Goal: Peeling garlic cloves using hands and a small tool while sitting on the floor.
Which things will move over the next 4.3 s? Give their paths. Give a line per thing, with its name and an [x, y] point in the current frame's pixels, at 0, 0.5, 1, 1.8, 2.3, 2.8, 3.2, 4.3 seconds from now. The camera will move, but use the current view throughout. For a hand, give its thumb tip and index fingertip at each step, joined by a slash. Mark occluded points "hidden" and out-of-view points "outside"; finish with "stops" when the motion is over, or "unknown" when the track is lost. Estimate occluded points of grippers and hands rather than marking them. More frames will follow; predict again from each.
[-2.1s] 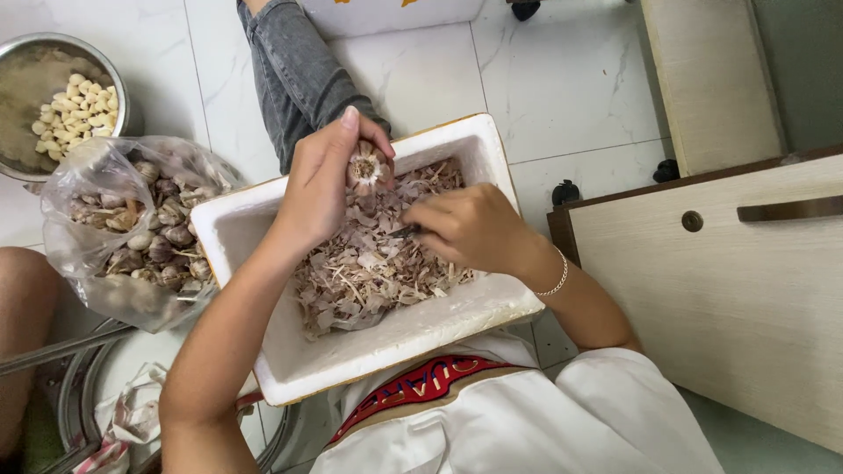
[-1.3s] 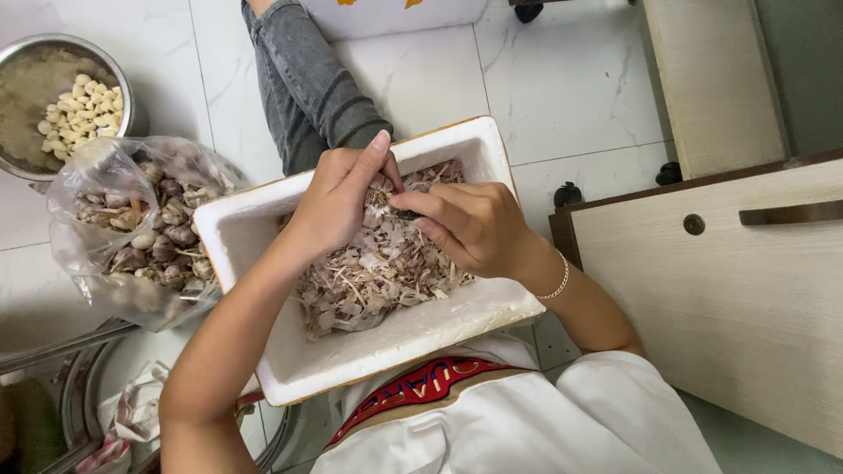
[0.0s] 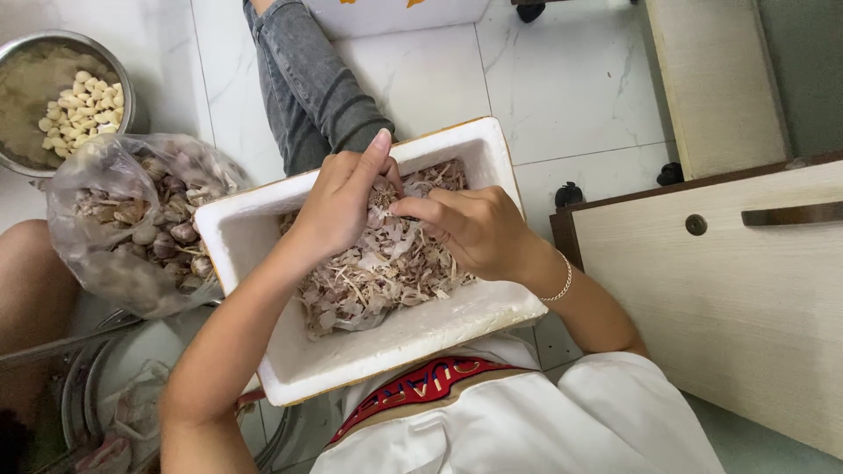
garlic bulb: [382, 198] [382, 190] [386, 196] [383, 189] [381, 183] [385, 192] [386, 187] [399, 186]
small wooden-handled knife: hidden hidden hidden [411, 201] [411, 201] hidden hidden [440, 212]
left hand: [386, 132]/[406, 202] [375, 135]/[405, 203] [388, 150]/[403, 199] [388, 129]/[418, 173] [383, 127]/[407, 164] [388, 132]/[411, 183] [389, 135]/[412, 172] [407, 166]/[425, 172]
right hand: [424, 222]/[394, 207] [428, 206]/[391, 197] [437, 191]/[400, 178] [424, 207]/[394, 179] [420, 207]/[388, 182] [424, 207]/[390, 189] [430, 200]/[395, 180] [423, 202]/[416, 197]

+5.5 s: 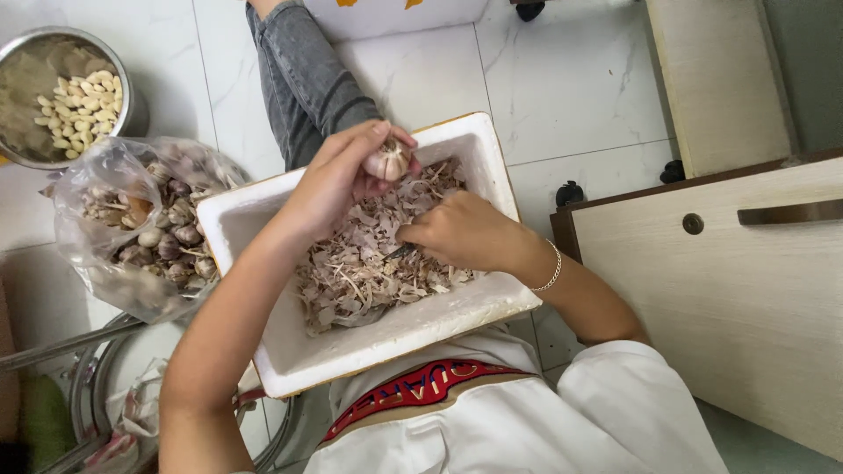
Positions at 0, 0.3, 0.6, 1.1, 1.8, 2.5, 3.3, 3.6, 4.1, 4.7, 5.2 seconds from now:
garlic bulb: [387, 159] [392, 149] [402, 153] [396, 170] [394, 153] [396, 164] [384, 195] [389, 193] [389, 186] [372, 195] [374, 202]
small wooden-handled knife: [406, 249] [408, 239] [410, 224] [438, 192] [432, 174] [457, 178] [406, 209] [407, 208] [409, 207] [411, 205] [424, 206]
left hand: [384, 125]/[418, 141] [382, 126]/[412, 122] [386, 128]/[418, 114] [377, 145]/[417, 120] [393, 148]/[412, 106] [404, 184]/[410, 113] [390, 146]/[408, 178] [390, 150]/[407, 178] [393, 144]/[418, 167] [379, 139]/[411, 184] [376, 138]/[409, 196]
right hand: [424, 236]/[400, 237] [426, 235]/[382, 222] [402, 249]/[404, 218] [434, 198]/[426, 166] [443, 180]/[422, 155] [459, 187]/[451, 159] [422, 217]/[395, 194] [424, 207]/[396, 191] [435, 193]/[401, 177] [420, 216]/[400, 190] [419, 218]/[390, 202]

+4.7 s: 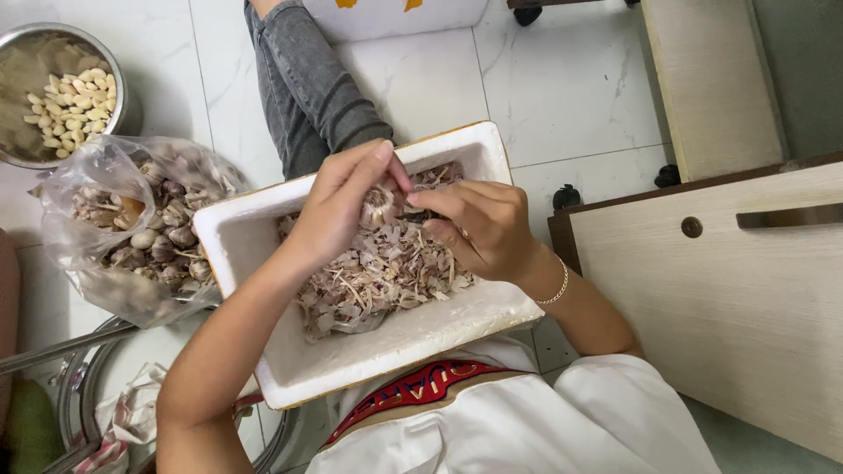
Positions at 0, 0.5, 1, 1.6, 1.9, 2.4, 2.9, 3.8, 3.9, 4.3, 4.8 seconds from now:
garlic bulb: [379, 204] [381, 211] [383, 211] [385, 204] [382, 205] [377, 216] [375, 183] [360, 143] [360, 137] [359, 150] [346, 138]
small wooden-handled knife: [419, 215] [432, 215] [444, 215] hidden hidden hidden [432, 138] [381, 101] [380, 95] [384, 107] [372, 99]
smartphone: hidden hidden hidden hidden hidden hidden hidden outside outside outside [510, 166]
left hand: [388, 148]/[419, 192] [385, 147]/[416, 205] [382, 144]/[414, 200] [377, 142]/[410, 196] [379, 138]/[420, 193] [377, 133]/[412, 200] [396, 144]/[402, 167] [398, 134]/[379, 158] [399, 125]/[389, 146] [398, 143]/[402, 140] [393, 128]/[381, 155]
right hand: [428, 225]/[408, 199] [427, 227]/[397, 211] [426, 221]/[391, 212] [440, 206]/[401, 193] [431, 219]/[398, 197] [427, 229]/[395, 214] [426, 155]/[402, 138] outside outside outside [497, 197]/[503, 192]

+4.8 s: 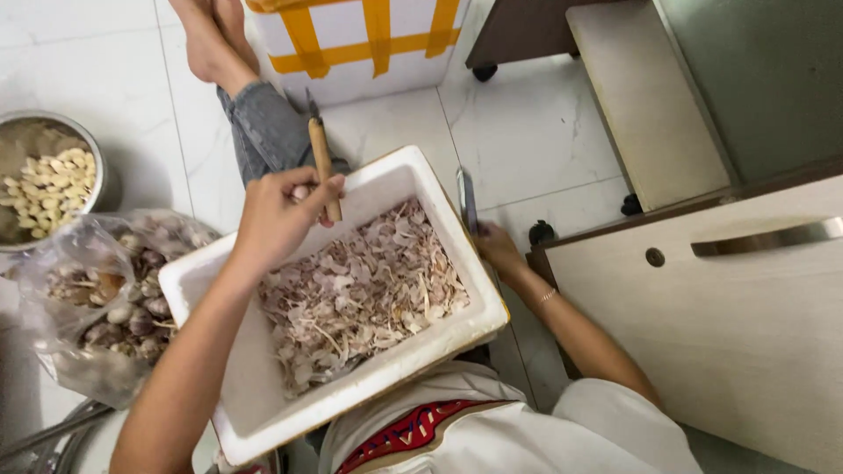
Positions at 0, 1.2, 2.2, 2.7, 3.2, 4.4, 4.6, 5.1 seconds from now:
garlic bulb: [302, 194] [312, 190] [312, 188] [330, 213] [382, 279] [402, 261] [399, 264] [396, 259]
small wooden-handled knife: [323, 158] [329, 154] [330, 155] [362, 170] [430, 246] [463, 277] [459, 282] [443, 280]
smartphone: [468, 204] [519, 385] [532, 408] [535, 398] stops
left hand: [344, 181]/[336, 206] [344, 172]/[333, 204] [344, 170]/[340, 203] [374, 211]/[363, 214] [430, 287]/[410, 285] [404, 292]/[427, 236] [403, 291]/[425, 237] [388, 233]/[424, 234]
right hand: [458, 233]/[463, 228] [553, 427]/[545, 409] [535, 417]/[537, 412] [540, 340]/[540, 330] [627, 341]/[640, 357] [465, 286]/[443, 265] [462, 289]/[443, 270] [443, 289]/[432, 266]

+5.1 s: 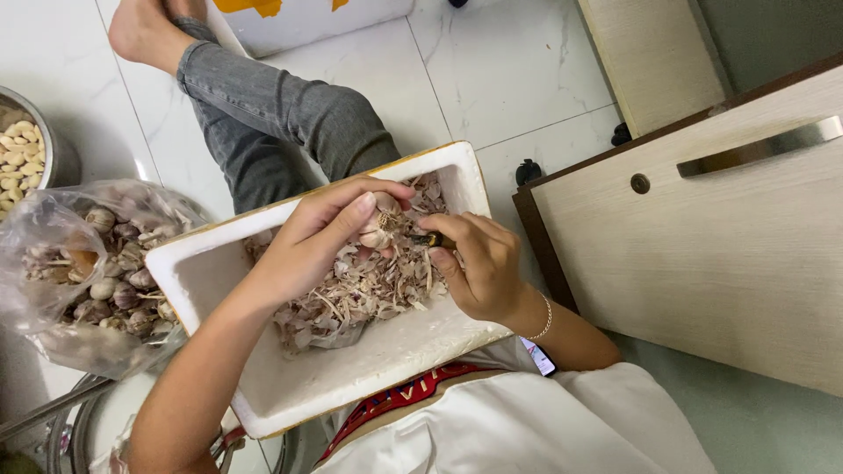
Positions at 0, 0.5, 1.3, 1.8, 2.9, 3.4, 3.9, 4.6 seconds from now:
garlic bulb: [381, 221] [384, 223] [377, 219] [381, 222] [365, 205] [387, 220] [403, 231] [404, 248]
small wooden-handled knife: [433, 240] hidden hidden hidden hidden [442, 270] [443, 268] [425, 279]
left hand: [369, 194]/[410, 191] [383, 203]/[409, 200] [399, 248]/[377, 204] [413, 257]/[371, 204] [373, 203]/[383, 171] [373, 190]/[408, 194] [397, 215]/[422, 202] [409, 224]/[424, 242]
right hand: [435, 249]/[421, 225] [437, 248]/[407, 228] [452, 240]/[418, 223] [434, 246]/[407, 224] [402, 291]/[373, 279] [409, 260]/[415, 244] [416, 245]/[414, 213] [401, 264]/[412, 244]

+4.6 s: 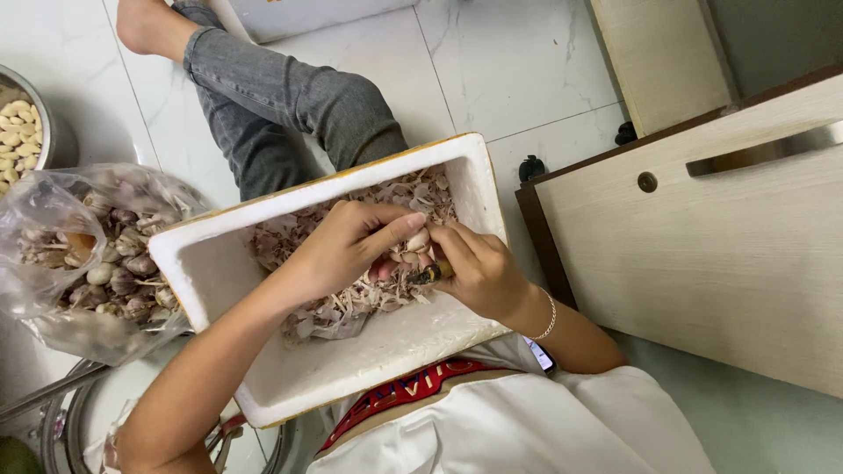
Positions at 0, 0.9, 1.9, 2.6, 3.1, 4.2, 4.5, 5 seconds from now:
garlic bulb: [414, 241] [400, 202] [434, 235] [431, 235] [416, 227] [413, 226] [414, 215] [422, 208]
small wooden-handled knife: [433, 273] [452, 228] [456, 274] [443, 273] [442, 267] [437, 264] [452, 246] [482, 242]
left hand: [421, 216]/[434, 235] [388, 182]/[427, 178] [442, 261]/[463, 186] [443, 259]/[457, 200] [428, 230]/[445, 189] [436, 217]/[450, 217] [427, 211]/[442, 187] [418, 228]/[431, 168]
right hand: [410, 257]/[422, 237] [443, 231]/[442, 195] [430, 248]/[440, 212] [422, 248]/[436, 217] [417, 257]/[427, 228] [412, 250]/[429, 238] [434, 234]/[435, 215] [441, 226]/[445, 190]

